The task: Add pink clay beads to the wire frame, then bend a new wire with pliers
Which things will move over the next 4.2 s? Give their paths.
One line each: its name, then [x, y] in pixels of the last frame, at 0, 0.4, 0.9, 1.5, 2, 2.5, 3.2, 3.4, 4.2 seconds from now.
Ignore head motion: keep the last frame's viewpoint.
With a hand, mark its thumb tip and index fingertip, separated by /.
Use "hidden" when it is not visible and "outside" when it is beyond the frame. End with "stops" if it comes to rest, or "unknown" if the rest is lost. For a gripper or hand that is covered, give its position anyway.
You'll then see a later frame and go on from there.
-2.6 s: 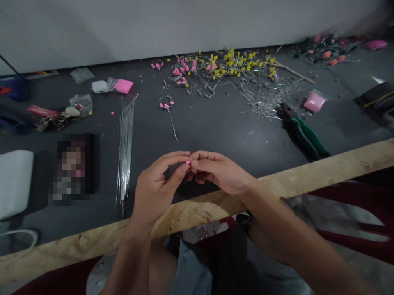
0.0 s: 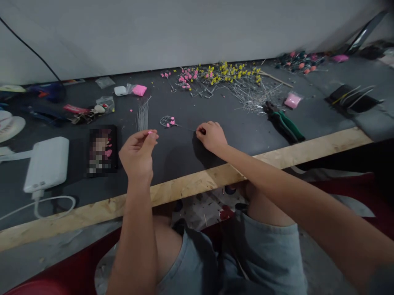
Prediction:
small pink clay bead: [151, 132] [167, 141] [186, 145] [186, 147] [186, 150] hidden hidden hidden hidden
looped wire frame with pink beads: [174, 124] [193, 154] [195, 152] [195, 153] [194, 153] [194, 153] [195, 153] [194, 153] [190, 118]
left hand: [154, 133]/[153, 131] [170, 144]/[169, 140] [188, 147]/[188, 148] [186, 149]/[187, 150] [186, 150]/[186, 147] [187, 149]/[186, 150] [186, 149]/[186, 149] [186, 150]/[187, 150] [147, 146]/[142, 139]
right hand: [199, 131]/[197, 133] [220, 141]/[215, 142] [220, 140]/[215, 141] [219, 141]/[215, 141] [219, 141]/[215, 141] [219, 141]/[215, 141] [219, 141]/[215, 141] [219, 141]/[215, 141] [210, 131]/[209, 132]

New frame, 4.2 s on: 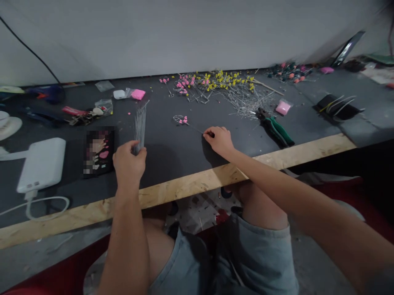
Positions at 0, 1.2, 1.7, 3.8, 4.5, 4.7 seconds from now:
looped wire frame with pink beads: [187, 123] [153, 91] [166, 82] stops
long thin silver wire: hidden hidden hidden [171, 128] [187, 129] [186, 130]
green and black pliers: [273, 128] [273, 128] [273, 128] hidden [243, 123] [240, 123]
left hand: [145, 148]/[140, 142] [141, 152]/[138, 148] [140, 147]/[137, 144] [165, 140]/[164, 140] [179, 137]/[179, 136] [179, 137]/[181, 136]
right hand: [205, 135]/[205, 136] [163, 99]/[164, 101] [175, 118]/[174, 119] unknown

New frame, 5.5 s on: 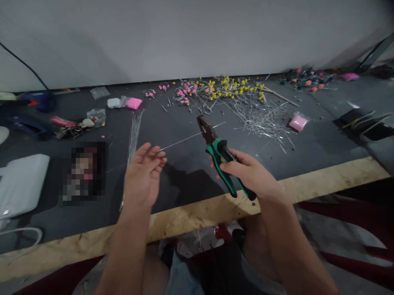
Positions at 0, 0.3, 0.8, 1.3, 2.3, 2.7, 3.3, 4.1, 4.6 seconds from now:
long thin silver wire: [165, 148] [150, 167] [150, 162] [159, 158] [161, 158] [160, 158] [161, 159] [151, 151] [162, 161]
green and black pliers: [221, 156] [192, 168] [187, 170] [199, 168] [200, 168] [199, 168] [199, 168] [211, 162] [222, 160]
left hand: [160, 158]/[149, 146] [169, 159]/[164, 155] [169, 154]/[164, 153] [175, 154]/[172, 153] [179, 154]/[175, 155] [177, 154]/[173, 155] [179, 154]/[174, 154] [164, 151]/[160, 150] [177, 159]/[174, 158]
right hand: [219, 164]/[217, 165] [197, 180]/[198, 181] [192, 183]/[190, 181] [200, 179]/[200, 178] [200, 180]/[198, 178] [198, 181]/[197, 179] [198, 182]/[200, 182] [210, 165]/[210, 171] [221, 166]/[219, 156]

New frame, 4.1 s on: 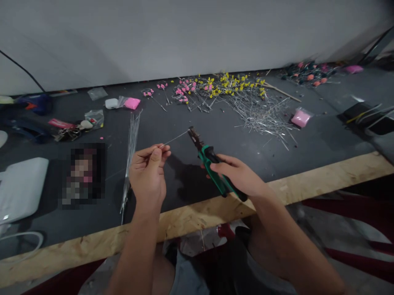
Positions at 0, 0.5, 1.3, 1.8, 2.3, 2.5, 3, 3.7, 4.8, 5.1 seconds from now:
long thin silver wire: [149, 152] [160, 162] [153, 166] [193, 151] [167, 149] [167, 137] [148, 176] [145, 170] [140, 164] [137, 164]
green and black pliers: [211, 161] [223, 159] [224, 160] [224, 160] [224, 159] [223, 159] [222, 159] [220, 158] [212, 176] [213, 180]
short silver wire piece: hidden hidden [213, 152] [258, 123] hidden hidden hidden hidden hidden hidden
left hand: [163, 151]/[159, 151] [176, 160]/[173, 158] [191, 167]/[188, 165] [201, 179]/[205, 176] [191, 169]/[191, 170] [189, 168]/[188, 166] [184, 169]/[183, 166] [179, 166]/[178, 164] [167, 159]/[167, 160] [168, 160]/[167, 161]
right hand: [211, 164]/[211, 170] [221, 165]/[220, 155] [212, 151]/[210, 157] [253, 126]/[254, 119] [216, 168]/[220, 155] [220, 167]/[222, 154] [212, 163]/[211, 154] [212, 161]/[213, 157] [223, 194]/[213, 188] [227, 197]/[215, 190]

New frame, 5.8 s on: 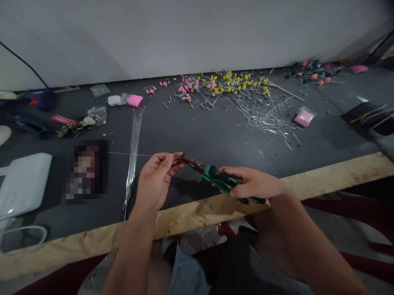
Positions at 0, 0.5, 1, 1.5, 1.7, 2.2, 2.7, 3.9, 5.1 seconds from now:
long thin silver wire: [140, 155] [127, 144] [100, 125] [99, 167] [103, 185] [145, 173] [156, 200] [175, 191] [180, 195]
green and black pliers: [218, 178] [212, 176] [186, 164] [193, 157] [202, 159] [228, 148] [228, 152] [238, 149] [245, 153]
left hand: [173, 157]/[173, 158] [169, 154]/[173, 153] [198, 159]/[191, 158] [186, 148]/[189, 149] [212, 159]/[200, 147] [189, 167]/[183, 154] [190, 179]/[190, 175] [203, 175]/[204, 172] [214, 180]/[217, 177]
right hand: [231, 195]/[216, 186] [226, 194]/[215, 187] [203, 187]/[190, 171] [211, 156]/[207, 149] [223, 146]/[221, 147] [249, 138]/[245, 135] [246, 137]/[244, 135] [261, 133]/[260, 134] [262, 130]/[265, 130]

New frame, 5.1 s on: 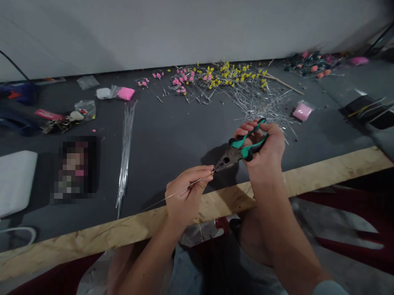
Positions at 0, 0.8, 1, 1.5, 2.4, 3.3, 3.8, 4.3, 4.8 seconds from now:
long thin silver wire: [174, 194] [158, 171] [167, 167] [156, 160] [138, 163] [130, 166] [112, 179] [109, 182] [112, 179]
green and black pliers: [241, 149] [239, 148] [241, 145] [240, 143] hidden [206, 164] [188, 181] stops
left hand: [209, 178]/[212, 174] [205, 171]/[206, 170] [205, 165]/[206, 165] [185, 160]/[186, 161] [175, 162]/[176, 160] [161, 154]/[160, 152] [149, 152]/[149, 151] stops
right hand: [259, 125]/[262, 124] [263, 126]/[259, 129] [267, 124]/[262, 128] [268, 120]/[261, 128] unknown

